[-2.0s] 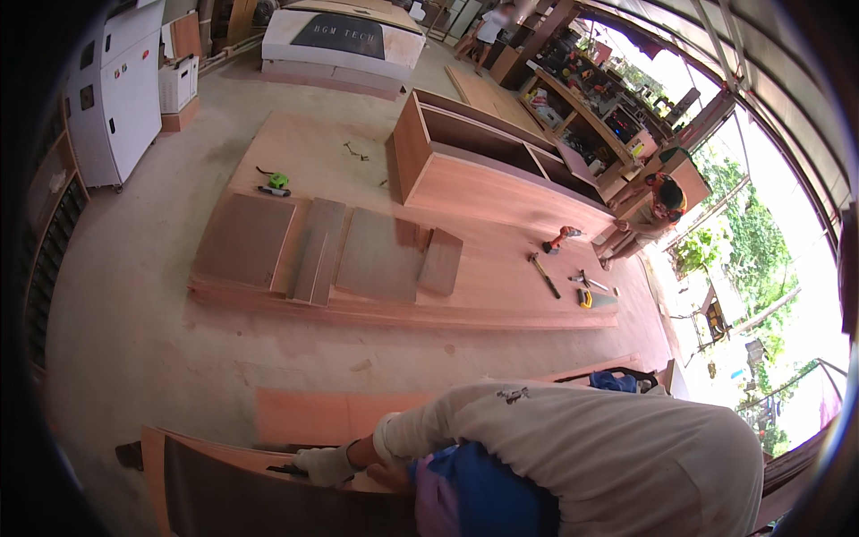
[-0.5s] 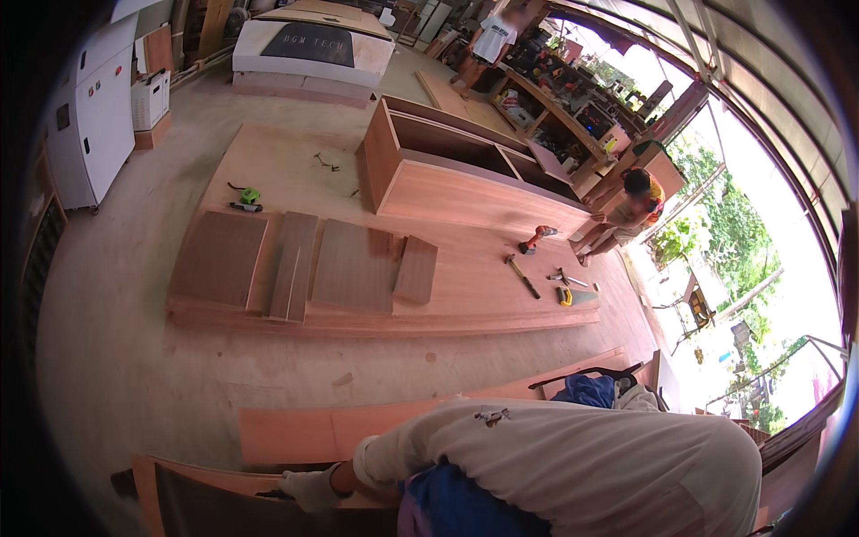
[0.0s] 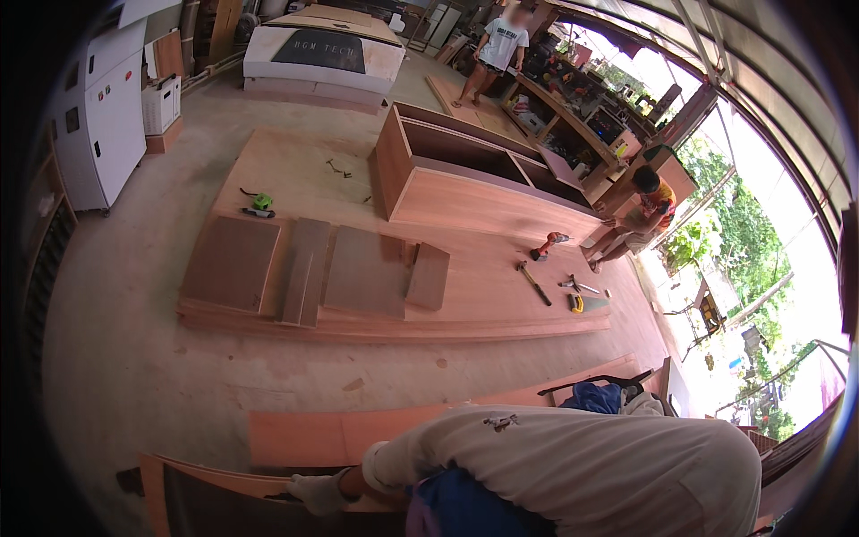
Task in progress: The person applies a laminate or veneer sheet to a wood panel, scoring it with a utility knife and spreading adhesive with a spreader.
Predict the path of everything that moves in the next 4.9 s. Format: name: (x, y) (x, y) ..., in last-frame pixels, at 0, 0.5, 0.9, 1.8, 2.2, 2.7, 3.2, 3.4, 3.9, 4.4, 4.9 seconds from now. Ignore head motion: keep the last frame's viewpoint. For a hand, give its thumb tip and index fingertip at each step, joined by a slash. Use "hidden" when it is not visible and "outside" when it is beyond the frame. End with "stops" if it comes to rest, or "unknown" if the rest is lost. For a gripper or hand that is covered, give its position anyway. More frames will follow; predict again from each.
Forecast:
black utility knife: (283, 497) (278, 502) (283, 496) (301, 485) (311, 493) (309, 513) (217, 472) (224, 474) (229, 496) (282, 514) hidden
cut dark brown laminate piece: (255, 517) (255, 517) (255, 517) (255, 517) (255, 517) (255, 517) (255, 517) (255, 517) outside outside outside
right hand: (311, 503)/(297, 496) (306, 508)/(289, 499) (311, 504)/(296, 494) (293, 491)/(291, 491) (320, 499)/(308, 501) (320, 497)/(309, 496) (235, 478)/(219, 469) (238, 471)/(223, 467) (236, 498)/(220, 500) (258, 520)/(254, 529) (318, 519)/(316, 526)

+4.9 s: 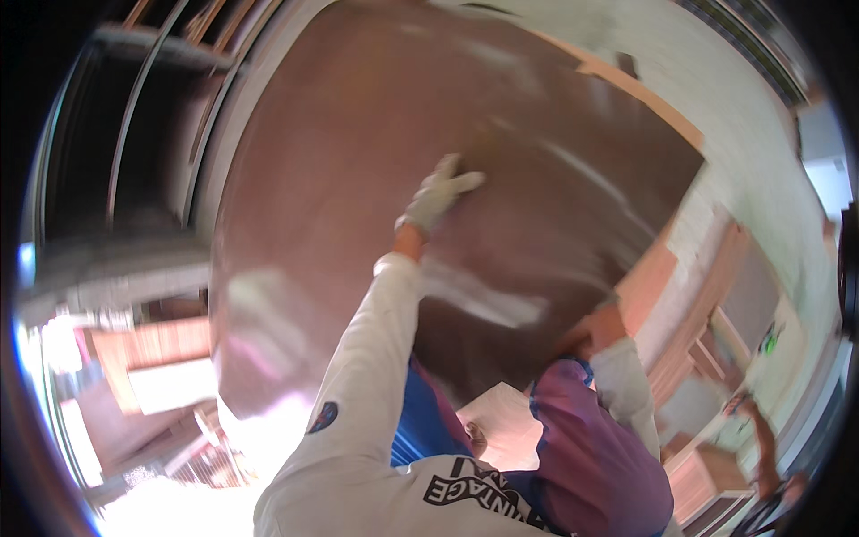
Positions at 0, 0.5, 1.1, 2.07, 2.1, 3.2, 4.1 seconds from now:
black utility knife: hidden hidden hidden hidden hidden (613, 378) (735, 470)
cut dark brown laminate piece: (570, 242) (512, 283) (593, 262) (152, 440) (153, 437) (296, 327) (276, 470)
left hand: (480, 177)/(455, 156) (549, 223)/(528, 204) (548, 207)/(537, 158) (240, 318)/(234, 318) (248, 316)/(242, 316) (271, 311)/(263, 310) (263, 465)/(270, 451)
right hand: (608, 263)/(601, 254) (677, 277)/(669, 269) (764, 245)/(755, 239) unknown

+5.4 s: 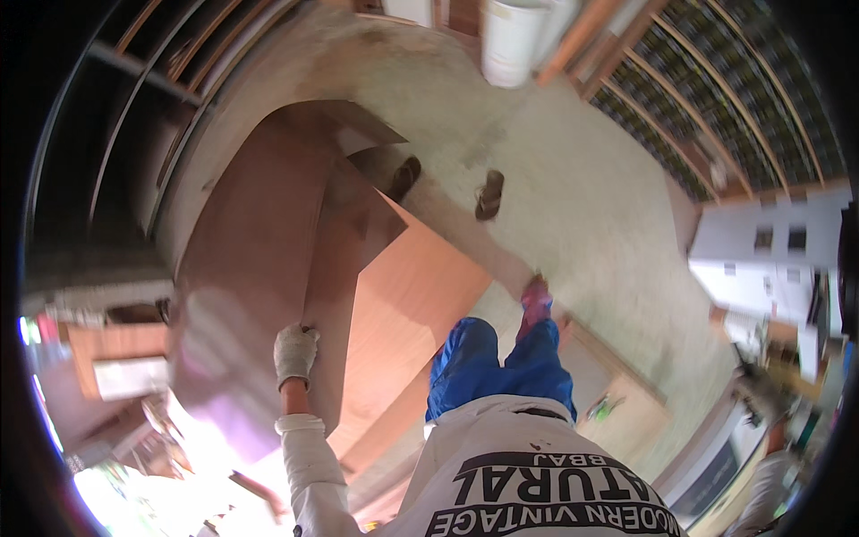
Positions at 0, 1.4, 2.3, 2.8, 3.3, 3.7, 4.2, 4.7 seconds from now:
black utility knife: (749, 380) (359, 89) (413, 53) (370, 103) (396, 96) (401, 107) (387, 121) (371, 191)
cut dark brown laminate piece: (342, 289) (443, 239) (579, 163) (570, 221) (562, 223) (561, 183) (548, 221) (586, 234)
left hand: (311, 333)/(309, 333) (486, 211)/(496, 222) (582, 125)/(592, 131) (583, 177)/(592, 182) (590, 168)/(602, 171) (577, 144)/(588, 150) (569, 189)/(585, 187) (597, 191)/(606, 190)
right hand: (742, 381)/(739, 376) (358, 93)/(358, 91) (415, 61)/(416, 57) (381, 105)/(380, 103) (391, 101)/(400, 93) (397, 111)/(400, 110) (391, 128)/(387, 127) (374, 197)/(368, 201)

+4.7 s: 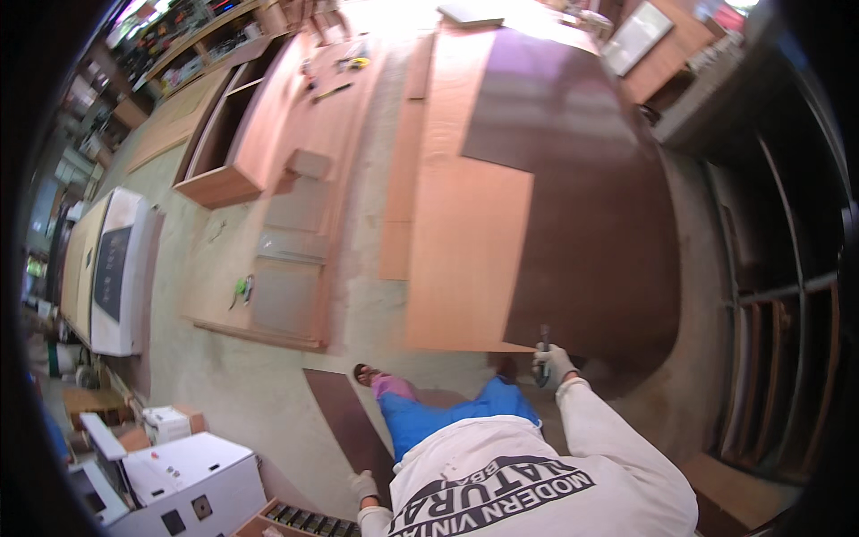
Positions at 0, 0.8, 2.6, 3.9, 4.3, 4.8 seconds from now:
black utility knife: (544, 356) (410, 336) (421, 52) outside outside outside
cut dark brown laminate piece: (353, 432) (270, 334) (344, 40) outside outside outside
left hand: (368, 470)/(361, 475) (270, 378)/(264, 382) (329, 44)/(324, 49) outside outside outside
right hand: (537, 353)/(540, 346) (401, 327)/(402, 330) (413, 54)/(414, 55) outside outside outside

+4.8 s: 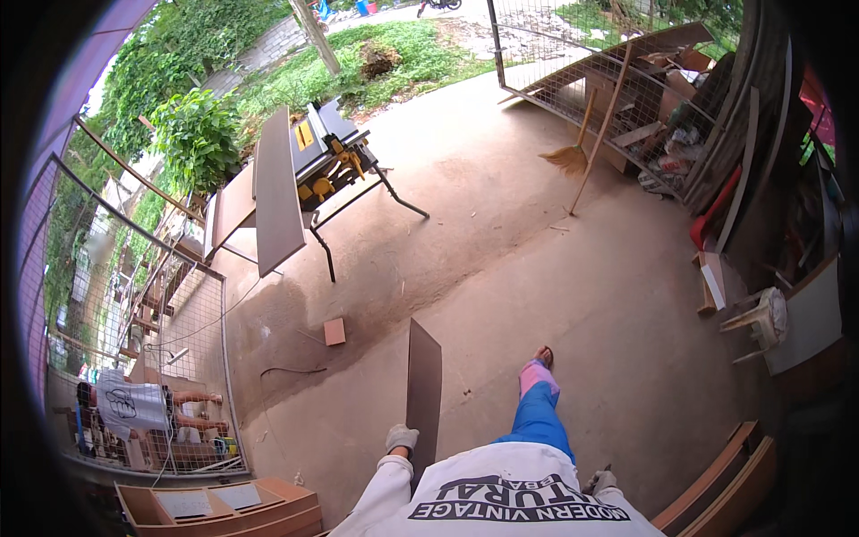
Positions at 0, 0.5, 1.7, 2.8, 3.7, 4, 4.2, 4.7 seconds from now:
black utility knife: (599, 478) (590, 226) (461, 63) (343, 90) (276, 142) (257, 160) (226, 178) (210, 200)
cut dark brown laminate piece: (424, 396) (456, 264) (415, 129) (341, 126) (304, 155) (277, 173) (259, 191) (215, 234)
left hand: (422, 431)/(413, 432) (450, 292)/(443, 298) (420, 135)/(419, 142) (349, 121)/(352, 125) (313, 138)/(317, 138) (284, 158)/(288, 157) (265, 180)/(268, 180) (221, 223)/(224, 225)
right hand: (600, 469)/(600, 471) (585, 226)/(587, 225) (458, 63)/(460, 64) (343, 91)/(343, 90) (314, 126)/(314, 128) (258, 163)/(260, 163) (226, 180)/(227, 179) (209, 201)/(211, 202)

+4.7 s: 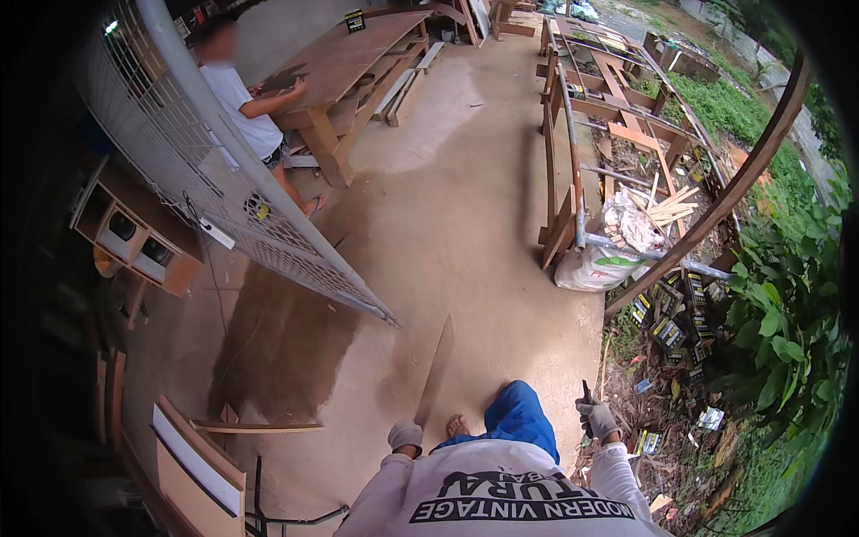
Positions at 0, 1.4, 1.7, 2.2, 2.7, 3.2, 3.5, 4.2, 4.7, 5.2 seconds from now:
black utility knife: (588, 407) (498, 50) (490, 37) outside outside outside outside outside outside outside
cut dark brown laminate piece: (434, 383) (480, 45) (479, 31) outside outside outside outside outside outside outside
left hand: (417, 425)/(414, 427) (465, 49)/(462, 49) (465, 32)/(461, 34) outside outside outside outside outside outside outside/(383, 2)
right hand: (579, 408)/(579, 404) (495, 47)/(492, 46) (490, 31)/(489, 32) outside outside outside outside outside outside/(434, 0) (424, 0)/(424, 0)

